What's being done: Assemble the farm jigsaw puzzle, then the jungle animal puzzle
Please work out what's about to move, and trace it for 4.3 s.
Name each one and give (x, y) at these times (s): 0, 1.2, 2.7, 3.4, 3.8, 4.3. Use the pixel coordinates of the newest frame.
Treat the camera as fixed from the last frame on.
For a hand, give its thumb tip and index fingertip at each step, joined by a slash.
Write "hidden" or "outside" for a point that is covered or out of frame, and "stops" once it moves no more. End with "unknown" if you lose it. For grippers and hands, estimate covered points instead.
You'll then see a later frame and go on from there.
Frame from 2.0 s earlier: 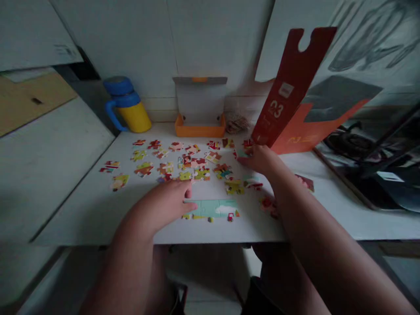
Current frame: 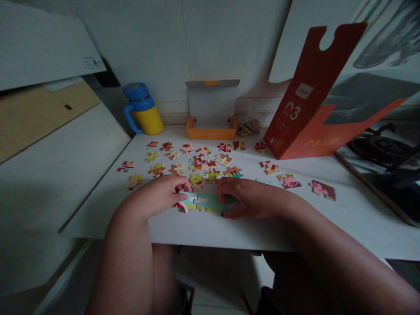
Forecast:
red roof peak puzzle piece: (152, 144) (153, 143) (169, 194) (174, 196) (172, 197) (170, 202)
left hand: (187, 195)/(191, 195) (155, 150)/(157, 141) (171, 196)/(172, 188) (177, 198)/(179, 192) (175, 197)/(179, 193) (176, 206)/(179, 203)

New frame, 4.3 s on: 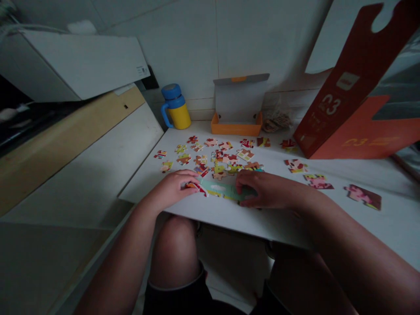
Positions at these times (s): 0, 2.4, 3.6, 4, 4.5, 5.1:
sky corner puzzle piece with red stripe: hidden hidden (295, 188) (292, 186) (250, 184) (186, 187)
left hand: (198, 189)/(201, 187) (213, 239)/(217, 226) (197, 186)/(196, 184) (193, 189)/(197, 186) (186, 185)/(187, 182) (179, 181)/(182, 179)
right hand: (244, 205)/(242, 196) (244, 205)/(241, 195) (343, 123)/(335, 146) (291, 189)/(296, 184) (254, 186)/(263, 186) (214, 204)/(217, 191)

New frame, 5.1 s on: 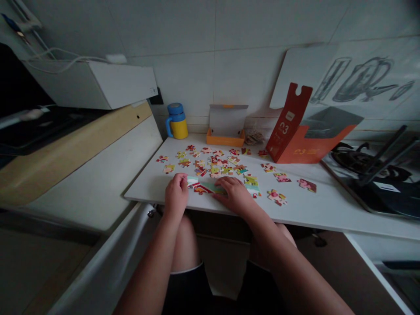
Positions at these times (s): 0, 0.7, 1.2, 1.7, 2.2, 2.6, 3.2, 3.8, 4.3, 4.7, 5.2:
joined strip of sky puzzle pieces: (235, 190) (235, 190) (235, 190) (235, 190) (235, 190) (234, 185) (230, 180) (231, 179) (233, 170) stops
red roof peak puzzle piece: (199, 188) (199, 188) (199, 188) (199, 188) (199, 188) (200, 183) (198, 180) (198, 180) (201, 172) stops
sky corner puzzle piece with red stripe: (192, 181) (191, 181) (190, 181) (190, 181) (189, 181) hidden hidden hidden hidden hidden (187, 174)
bunch of loose red and yellow puzzle pieces: (200, 168) (200, 168) (200, 168) (194, 161) (173, 165) (171, 166) (171, 166) (171, 166) (171, 166) (171, 166) (169, 160)
bunch of loose green and multicolored puzzle pieces: (240, 173) (240, 173) (240, 173) (243, 168) (284, 171) (276, 170) (276, 170) (276, 170) (276, 170) (276, 170) (271, 161)
left hand: (185, 178)/(187, 177) (188, 180)/(187, 177) (194, 182)/(193, 180) (197, 173)/(201, 171) (191, 181)/(192, 175) (196, 184)/(201, 181) (189, 183)/(193, 180) (187, 182)/(193, 182) (192, 173)/(198, 175) (213, 162)/(216, 159) (188, 157)/(190, 157)
right hand: (214, 195)/(215, 185) (215, 192)/(217, 188) (215, 190)/(216, 186) (218, 174)/(217, 175) (255, 177)/(252, 175) (245, 190)/(242, 185) (240, 184)/(236, 181) (240, 184)/(236, 181) (241, 177)/(238, 175) unknown

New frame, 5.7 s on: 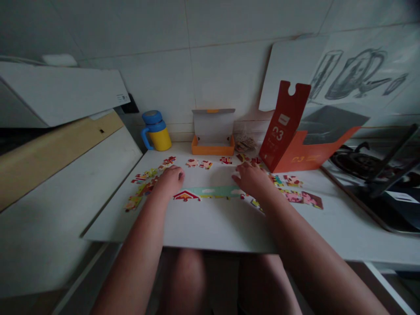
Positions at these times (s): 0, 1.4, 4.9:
red roof peak puzzle piece: (185, 194) (193, 182) (191, 179)
bunch of loose green and multicolored puzzle pieces: (276, 183) (263, 195) (246, 181)
left hand: (181, 175)/(184, 178) (198, 184)/(196, 183) unknown
right hand: (233, 177)/(235, 171) (252, 173)/(245, 169) (253, 163)/(259, 165)

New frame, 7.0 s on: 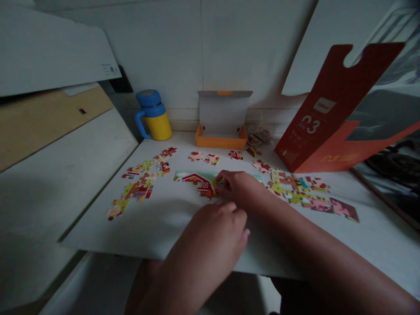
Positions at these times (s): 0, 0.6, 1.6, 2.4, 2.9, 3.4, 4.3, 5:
barn and animal puzzle piece: (163, 167) (163, 167) (163, 167) (166, 179) (166, 186) (167, 187) (210, 191) (210, 202)
left hand: (244, 231)/(241, 231) (202, 200)/(205, 191) (210, 200)/(210, 191) (168, 185)/(167, 181) (170, 188)/(156, 189) (173, 191)/(169, 195) (206, 186)/(205, 188) (208, 200)/(200, 202)
right hand: (218, 189)/(216, 183) (218, 195)/(219, 186) (217, 194)/(218, 186) (218, 194)/(216, 186) (218, 194)/(217, 185) (218, 195)/(217, 185) (214, 191)/(223, 200) (214, 201)/(227, 207)

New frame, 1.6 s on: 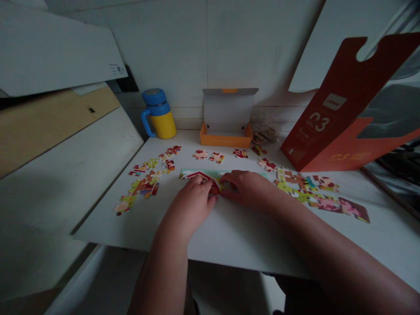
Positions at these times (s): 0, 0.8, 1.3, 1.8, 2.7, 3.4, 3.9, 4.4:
barn and animal puzzle piece: (169, 165) (171, 177) (171, 183) (172, 183) (215, 188) (215, 199) stops
left hand: (215, 197)/(215, 188) (173, 182)/(172, 179) (175, 185)/(161, 186) (178, 189)/(174, 192) (211, 183)/(209, 186) (213, 198)/(204, 199) stops
right hand: (222, 191)/(222, 184) (222, 192)/(221, 183) (223, 192)/(221, 183) (223, 193)/(222, 183) (219, 189)/(228, 198) (219, 198)/(232, 205) (219, 200)/(229, 205) (220, 197)/(232, 201)

